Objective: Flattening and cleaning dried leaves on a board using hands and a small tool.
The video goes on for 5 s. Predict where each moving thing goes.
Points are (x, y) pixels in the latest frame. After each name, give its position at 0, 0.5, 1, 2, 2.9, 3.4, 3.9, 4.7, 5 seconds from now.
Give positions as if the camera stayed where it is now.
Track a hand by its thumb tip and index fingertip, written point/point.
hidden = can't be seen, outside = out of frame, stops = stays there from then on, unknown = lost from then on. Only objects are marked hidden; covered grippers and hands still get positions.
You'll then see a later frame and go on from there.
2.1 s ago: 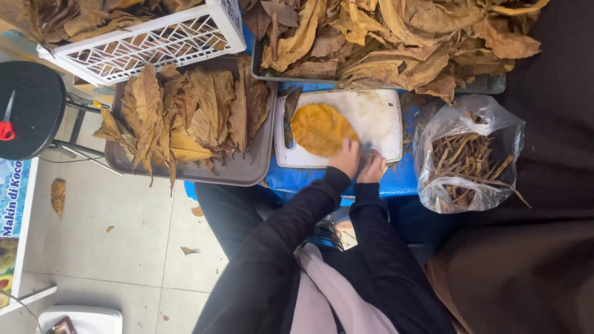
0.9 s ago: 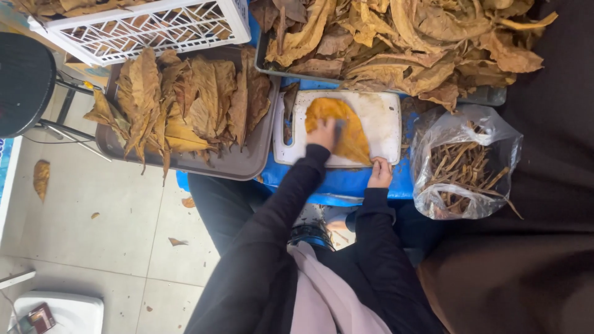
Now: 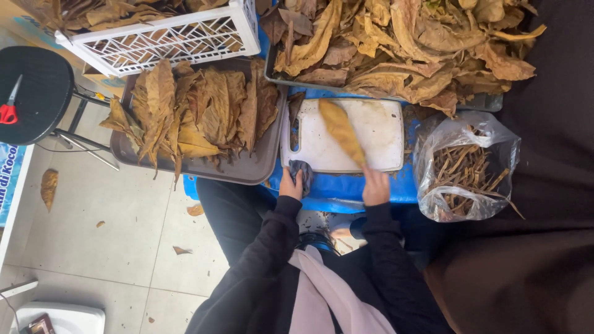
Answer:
broad oval yellow leaf: (342, 133) (318, 134) (319, 136) (359, 146) (357, 142) (352, 144) stops
small blue-grey cloth: (300, 173) (321, 175) (374, 186) (318, 170) (325, 151) (391, 135) (348, 154) (368, 137) (371, 140)
left hand: (301, 171)/(295, 172) (318, 174)/(312, 168) (343, 179)/(333, 184) (313, 177)/(311, 175) stops
right hand: (371, 176)/(362, 164) (332, 187)/(342, 168) (377, 182)/(388, 172) (323, 178)/(325, 170) (339, 158)/(339, 152) (394, 136)/(398, 133) (356, 163)/(354, 157) (374, 147)/(372, 142) (371, 145)/(376, 139)

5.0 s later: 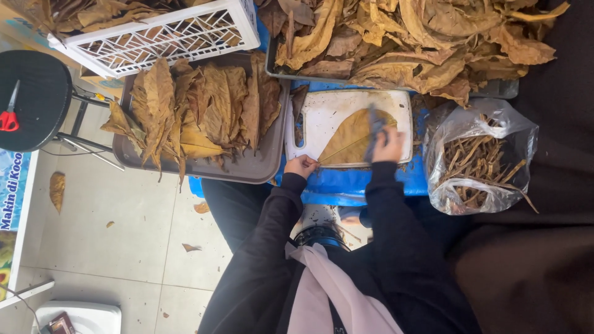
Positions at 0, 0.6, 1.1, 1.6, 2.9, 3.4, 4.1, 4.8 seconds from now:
broad oval yellow leaf: (357, 137) (356, 136) (357, 130) (358, 130) (350, 128) (356, 124) (356, 120) (361, 134)
small blue-grey cloth: (375, 130) (403, 129) (335, 145) (330, 143) (381, 117) (328, 151) (344, 152) (314, 175)
left hand: (316, 166)/(315, 164) (315, 166)/(312, 165) (313, 163)/(310, 162) (313, 164)/(311, 163) (313, 164)/(311, 163) (314, 162)/(312, 161) (325, 156)/(318, 151) (321, 163)/(308, 161)
right hand: (376, 134)/(380, 128) (405, 130)/(407, 125) (345, 155)/(342, 146) (341, 153)/(340, 143) (388, 126)/(387, 118) (340, 159)/(331, 151) (352, 148)/(355, 137) (329, 161)/(332, 168)

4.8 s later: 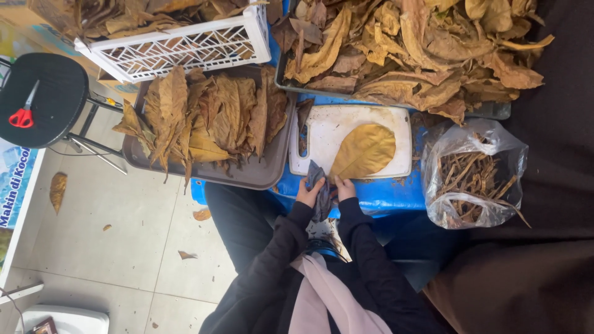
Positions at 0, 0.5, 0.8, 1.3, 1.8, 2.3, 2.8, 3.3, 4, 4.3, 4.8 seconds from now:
broad oval yellow leaf: (365, 151) (325, 135) (328, 136) (336, 146) (340, 142) (341, 150) (341, 150) (342, 144) (347, 154) (335, 153) (343, 148)
small blue-grey cloth: (318, 187) (335, 170) (352, 166) (315, 135) (378, 168) (326, 135) (320, 137) (380, 169) (324, 129) (374, 185) (317, 132)
left hand: (327, 176)/(313, 174) (344, 177)/(329, 165) (347, 176)/(343, 162) (308, 144)/(306, 133) (367, 172)/(372, 163) (321, 137)/(319, 134) (312, 144)/(318, 135) (368, 173)/(370, 165) (326, 140)/(317, 131) (364, 187)/(365, 180) (312, 133)/(307, 127)
right hand: (332, 175)/(335, 183) (349, 172)/(348, 174) (353, 179)/(354, 174) (366, 176)/(366, 175) (373, 180)/(373, 178) (371, 179)/(372, 179) (375, 178)/(375, 177) (383, 179)/(382, 177) (379, 180)/(378, 179) (380, 184)/(376, 177) (377, 180)/(374, 178)

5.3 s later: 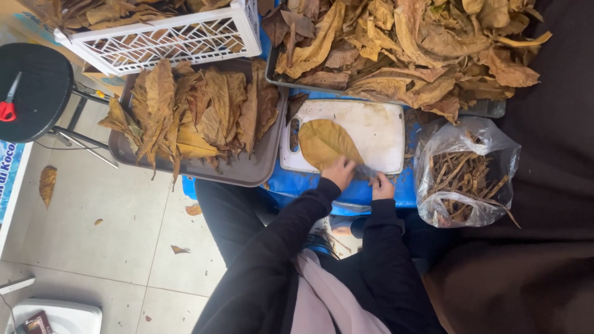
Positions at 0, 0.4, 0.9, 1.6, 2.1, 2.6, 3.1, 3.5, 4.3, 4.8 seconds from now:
broad oval yellow leaf: (328, 145) (342, 144) (342, 139) (338, 141) (344, 150) (333, 118) (195, 99) (198, 93) stops
small blue-grey cloth: (363, 172) (311, 120) (379, 168) (374, 158) (315, 122) (305, 141) (305, 141) (308, 142) (357, 137) (360, 137)
left hand: (351, 172)/(353, 162) (304, 121)/(301, 117) (365, 167)/(364, 160) (357, 157)/(358, 150) (307, 125)/(306, 119) (304, 149)/(297, 142) (301, 150)/(296, 144) (302, 148)/(297, 145) (389, 62)/(394, 56) (423, 28)/(431, 12)
right hand: (374, 175)/(369, 171) (383, 169)/(379, 165) (384, 170)/(381, 167) (383, 169)/(381, 167) (388, 170)/(383, 170) (388, 152)/(384, 148) (229, 149)/(229, 130) (304, 151)/(307, 140) (350, 154)/(355, 143) (354, 155)/(360, 142)

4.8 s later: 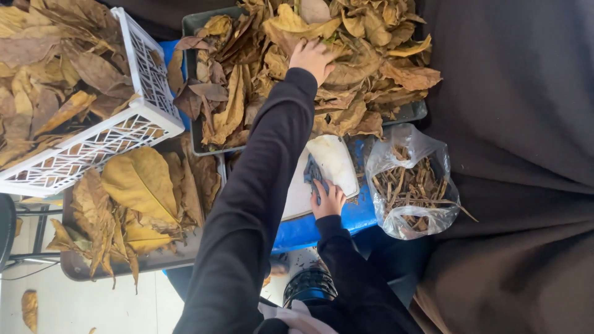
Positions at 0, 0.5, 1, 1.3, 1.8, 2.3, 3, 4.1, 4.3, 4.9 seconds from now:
small blue-grey cloth: (314, 173) (315, 172) (315, 173) (315, 173) (317, 174) (320, 181) (329, 181) (292, 200) (302, 191) (288, 195)
narrow curled yellow-brown leaf: (301, 26) (300, 19) (299, 15) (299, 15) (292, 9) (316, 91) (293, 190) (288, 195) (294, 194) (287, 192)
left hand: (332, 63)/(334, 47) (317, 52)/(316, 29) (317, 50)/(304, 25) (325, 48)/(298, 34) (297, 4)/(293, 15) (289, 88)/(292, 80) (289, 195)/(286, 181) (289, 203)/(284, 189) (294, 197)/(290, 184) (286, 205)/(283, 191)
right hand: (314, 192)/(315, 179) (315, 192)/(316, 179) (317, 193)/(317, 180) (317, 193)/(317, 180) (318, 195)/(319, 182) (316, 198)/(321, 186) (327, 194)/(335, 182) (300, 214)/(288, 194) (307, 208)/(299, 184) (299, 213)/(285, 196)

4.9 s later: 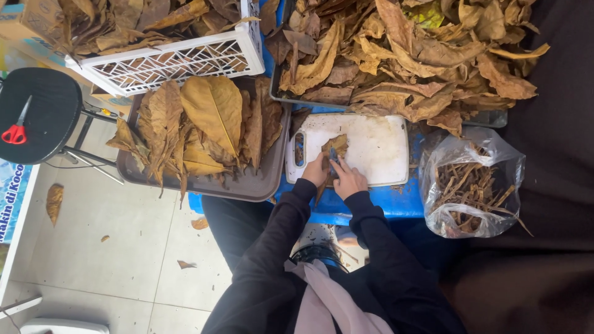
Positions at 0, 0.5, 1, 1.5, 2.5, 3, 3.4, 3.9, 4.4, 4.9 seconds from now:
small blue-grey cloth: (334, 160) (344, 160) (342, 160) (335, 159) (358, 156) (339, 163) (359, 154) (331, 173) (396, 145) (353, 161)
narrow curled yellow-brown leaf: (331, 158) (337, 156) (338, 157) (342, 159) (343, 160) (345, 160) (344, 159) (348, 160) (351, 160) (346, 159)
left hand: (328, 169)/(329, 156) (325, 175)/(324, 157) (316, 186)/(310, 182) (314, 186)/(311, 184) stops
right hand: (340, 179)/(330, 160) (343, 180)/(341, 159) (341, 180)/(340, 160) (349, 169)/(340, 158) (363, 162)/(360, 158) (349, 170)/(349, 161) (364, 160)/(364, 153) (343, 175)/(339, 170) (393, 155)/(397, 149) (357, 167)/(354, 161)

